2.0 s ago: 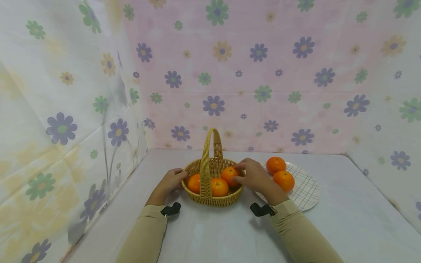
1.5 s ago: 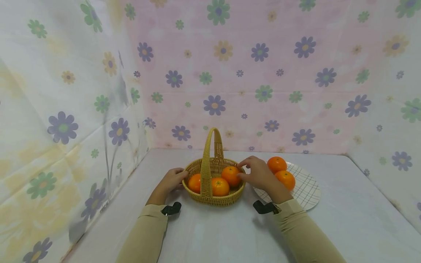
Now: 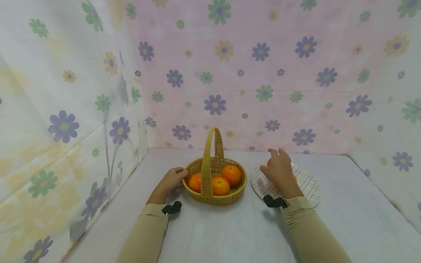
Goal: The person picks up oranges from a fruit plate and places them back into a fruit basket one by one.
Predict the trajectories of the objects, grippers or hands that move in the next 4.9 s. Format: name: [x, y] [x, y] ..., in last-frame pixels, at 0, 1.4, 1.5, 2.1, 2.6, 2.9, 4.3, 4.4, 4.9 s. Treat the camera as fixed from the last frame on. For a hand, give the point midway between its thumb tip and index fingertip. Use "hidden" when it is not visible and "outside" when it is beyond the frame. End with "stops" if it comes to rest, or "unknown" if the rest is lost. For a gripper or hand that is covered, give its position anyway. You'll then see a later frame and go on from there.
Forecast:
orange: [272, 164] [272, 166] [271, 166] [267, 164] [264, 163] [262, 163] [247, 163] [246, 163] [241, 164]
right hand: [262, 158] [265, 164] [265, 165] [261, 166] [258, 164] [256, 162] [240, 160] [239, 161] [234, 163]

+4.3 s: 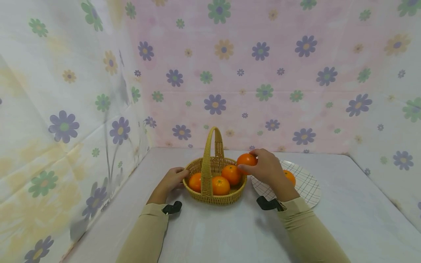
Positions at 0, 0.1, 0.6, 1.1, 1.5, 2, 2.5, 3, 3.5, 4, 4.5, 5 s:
orange: [232, 175] [232, 175] [232, 175] [223, 172] [217, 170] stops
orange: [247, 163] [246, 163] [241, 164] [236, 167] [234, 170] [233, 172] [232, 174] [232, 175] stops
right hand: [240, 160] [239, 160] [234, 163] [229, 165] [226, 168] [226, 170] [225, 170] [225, 172] [224, 175] [225, 177] [225, 177] [228, 173]

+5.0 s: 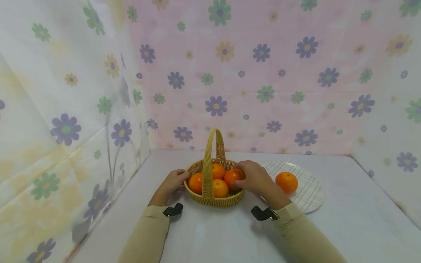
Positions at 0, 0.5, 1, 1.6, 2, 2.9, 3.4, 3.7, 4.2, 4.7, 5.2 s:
orange: [287, 183] [287, 183] [287, 183] [287, 183] [286, 183] [286, 181] [282, 178] [280, 177] [275, 176] [266, 175] [254, 169]
right hand: [230, 175] [253, 174] [268, 172] [281, 177] [281, 181] [280, 180] [277, 176] [275, 175] [271, 174] [263, 172] [250, 166]

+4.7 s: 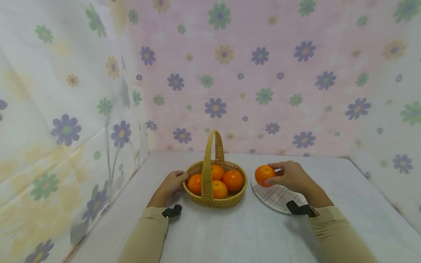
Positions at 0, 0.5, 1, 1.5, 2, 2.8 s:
orange: [265, 176] [252, 170] [239, 167] [225, 167] [221, 170] [218, 170]
right hand: [262, 173] [249, 167] [236, 164] [222, 164] [218, 167] [216, 168]

